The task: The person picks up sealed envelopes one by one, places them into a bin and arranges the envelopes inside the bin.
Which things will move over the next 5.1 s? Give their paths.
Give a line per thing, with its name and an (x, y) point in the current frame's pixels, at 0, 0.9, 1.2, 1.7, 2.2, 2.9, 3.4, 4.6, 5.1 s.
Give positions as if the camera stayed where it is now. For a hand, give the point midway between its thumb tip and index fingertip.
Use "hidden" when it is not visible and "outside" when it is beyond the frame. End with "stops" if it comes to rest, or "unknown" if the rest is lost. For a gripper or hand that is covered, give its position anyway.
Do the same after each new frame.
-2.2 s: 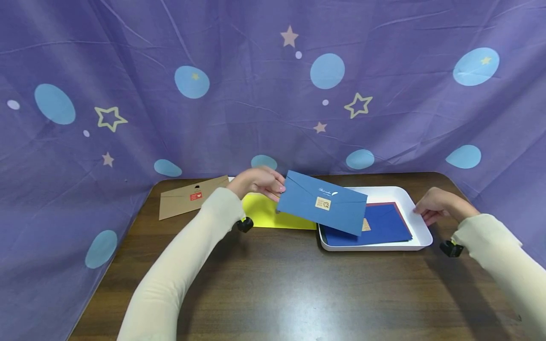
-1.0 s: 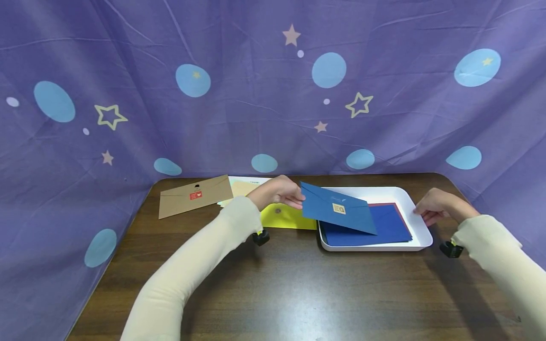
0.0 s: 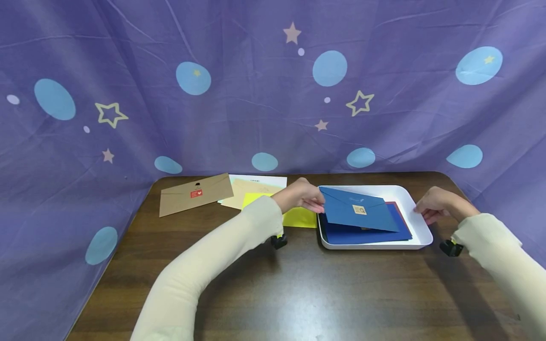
teal-blue envelope with stamp sticker: (358, 209) (366, 212) (366, 212) (368, 213) (370, 215) stops
left hand: (319, 203) (324, 206) (322, 204) (323, 204) (323, 208) (323, 210) (324, 202) (286, 186) (276, 194)

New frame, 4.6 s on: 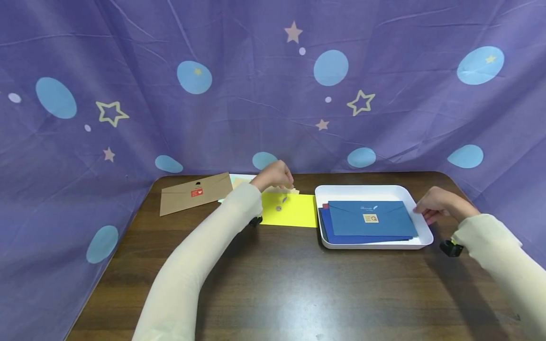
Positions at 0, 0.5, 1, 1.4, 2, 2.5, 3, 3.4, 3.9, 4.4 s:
left hand: (286, 186) (277, 194) (274, 200) (272, 203) (271, 204) (271, 204) (268, 202) (266, 199) stops

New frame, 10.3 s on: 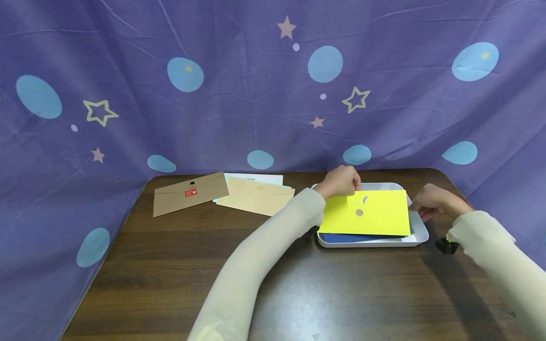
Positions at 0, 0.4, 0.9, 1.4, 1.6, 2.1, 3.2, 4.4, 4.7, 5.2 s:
left hand: (348, 192) (347, 189) (347, 188) (348, 192) (347, 191) (345, 193) (350, 199) (312, 164) (285, 159) (252, 165)

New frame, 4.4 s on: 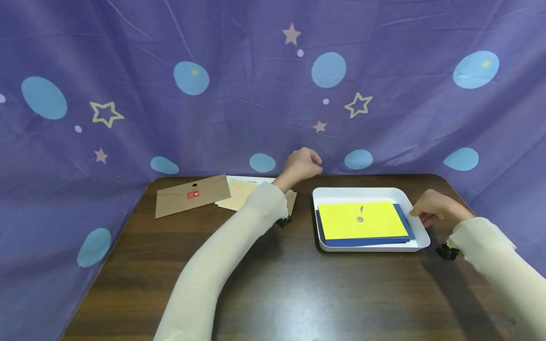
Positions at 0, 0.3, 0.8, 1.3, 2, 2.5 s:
cream envelope: (247, 195) (247, 195) (247, 195) (247, 195) (266, 188) (267, 197)
left hand: (315, 167) (288, 162) (255, 168) (234, 181) (232, 189) (235, 190)

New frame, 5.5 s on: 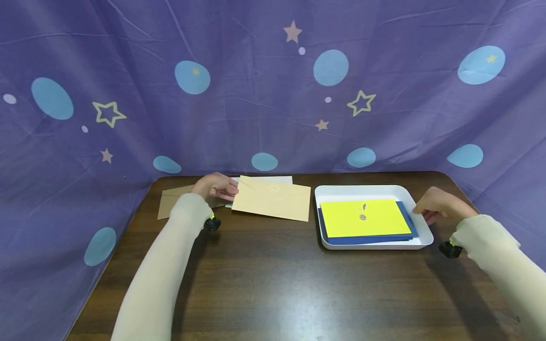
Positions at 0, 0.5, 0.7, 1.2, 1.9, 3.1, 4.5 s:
cream envelope: (272, 199) (271, 197) (270, 195) (270, 194) (288, 185) (328, 201) (346, 209)
left hand: (231, 190) (230, 188) (229, 187) (229, 186) (245, 178) (284, 188) (304, 198)

